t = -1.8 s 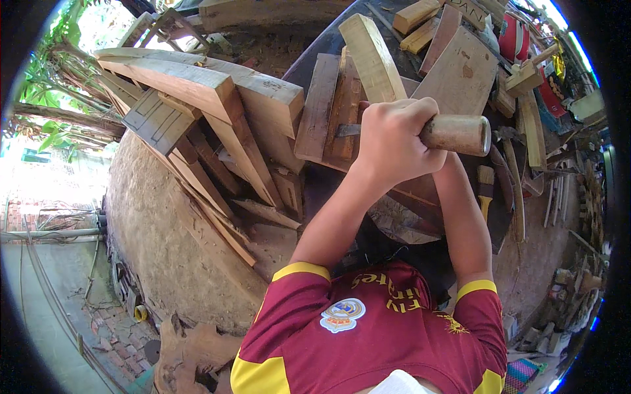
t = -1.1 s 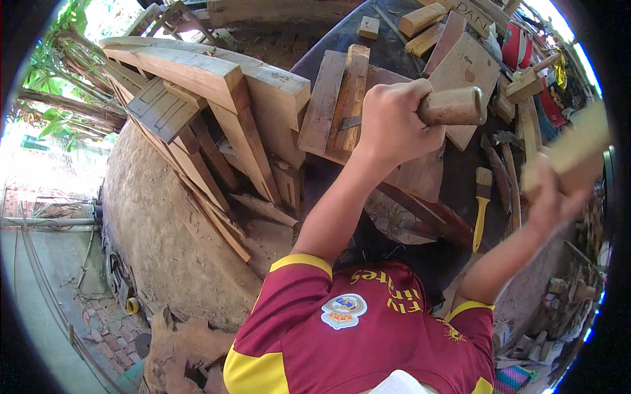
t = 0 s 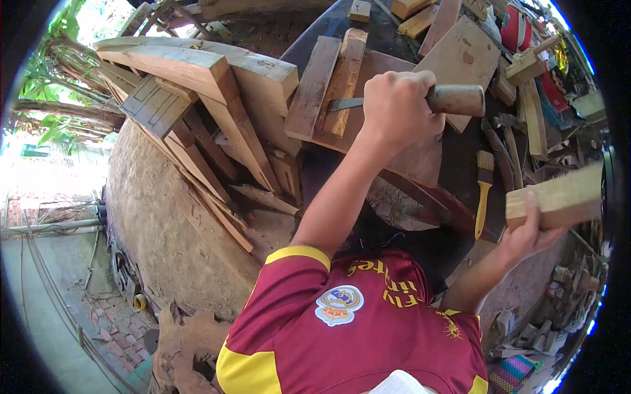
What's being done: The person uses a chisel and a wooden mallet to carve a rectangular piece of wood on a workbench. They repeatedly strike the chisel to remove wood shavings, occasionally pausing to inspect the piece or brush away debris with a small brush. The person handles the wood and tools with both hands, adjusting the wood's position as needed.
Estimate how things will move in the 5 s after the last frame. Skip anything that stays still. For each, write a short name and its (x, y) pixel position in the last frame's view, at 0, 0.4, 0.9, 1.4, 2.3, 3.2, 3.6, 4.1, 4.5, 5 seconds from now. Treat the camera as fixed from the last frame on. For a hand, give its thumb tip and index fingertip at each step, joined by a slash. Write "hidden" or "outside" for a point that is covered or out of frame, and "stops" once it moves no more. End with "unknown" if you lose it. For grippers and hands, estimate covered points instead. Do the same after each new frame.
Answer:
wooden-handled chisel: (426, 99) (421, 104) (274, 45) (297, 32) (334, 14) (404, 41) (423, 59) (420, 91) (417, 110) (253, 80)
curved pale wooden mallet block: (557, 200) (509, 158) (476, 159) (475, 162) hidden (584, 148) (534, 100) (523, 116) (394, 69) (394, 84)
left hand: (434, 104)/(426, 94) (428, 111)/(419, 97) (321, 30)/(301, 39) unknown
right hand: (528, 190)/(558, 200) (465, 201)/(506, 175) (444, 209)/(478, 172) (444, 211)/(478, 174) unknown

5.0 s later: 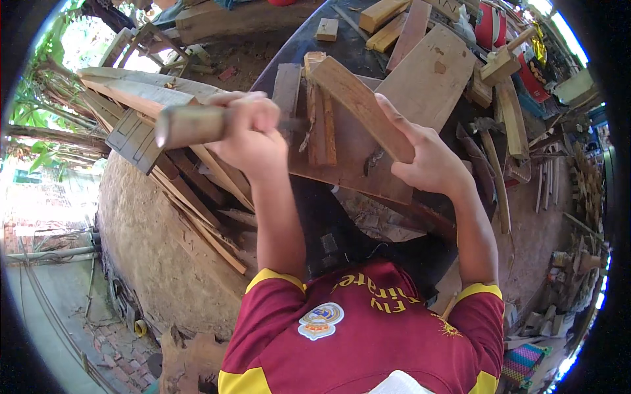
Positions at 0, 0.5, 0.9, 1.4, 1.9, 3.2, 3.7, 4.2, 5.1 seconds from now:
wooden-handled chisel: (219, 124) (235, 83) (243, 73) (277, 39) (308, 34) (225, 64) (246, 46) (259, 35) (244, 53)
curved pale wooden mallet block: (363, 106) (364, 108) (363, 108) hidden hidden (350, 98) (350, 88) (352, 91) (357, 96)
left hand: (258, 99)/(236, 98) (263, 61)/(254, 72) (276, 50)/(265, 63) (305, 31)/(307, 41) (325, 34)/(326, 43) (252, 40)/(241, 61) (273, 28)/(268, 42) (288, 27)/(288, 38) (271, 34)/(262, 51)

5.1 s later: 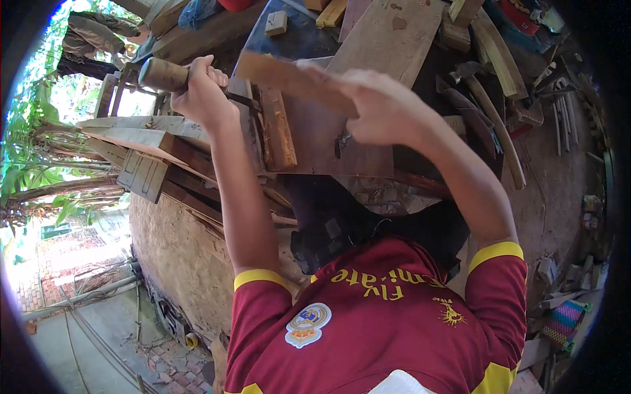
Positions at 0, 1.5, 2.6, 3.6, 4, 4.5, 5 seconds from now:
wooden-handled chisel: (189, 83) (197, 106) (222, 69) (168, 215) (175, 238) (191, 230) (289, 176)
curved pale wooden mallet block: (301, 85) (302, 91) hidden (388, 51) (396, 59) stops
reddish-brown rectangular wood workpiece: (276, 118) (276, 118) (276, 118) (276, 118) (271, 115) (274, 99) (326, 125)
left hand: (208, 56)/(203, 75) (219, 77)/(211, 88) (247, 51)/(250, 57) (156, 192)/(160, 206) (162, 222)/(169, 233) (197, 205)/(198, 218) (322, 178)/(315, 186)
right hand: (359, 115)/(313, 57) (353, 133)/(312, 74) unknown

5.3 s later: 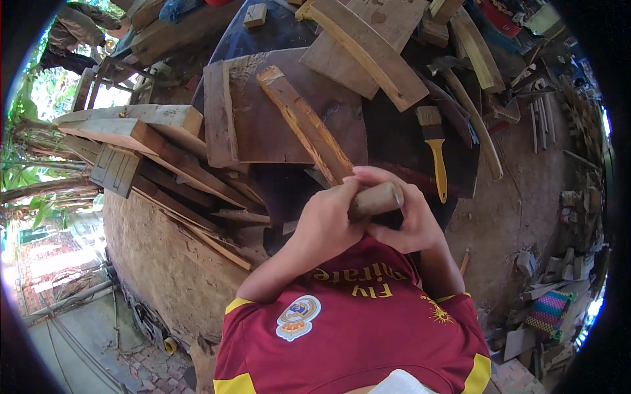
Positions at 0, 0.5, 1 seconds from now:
wooden-handled chisel: (361, 205) (435, 189) (360, 188)
left hand: (362, 213)/(363, 188) (333, 196)/(316, 178) (318, 182)/(312, 165)
right hand: (372, 228)/(362, 171) (411, 197)/(414, 179) (338, 187)/(344, 158)

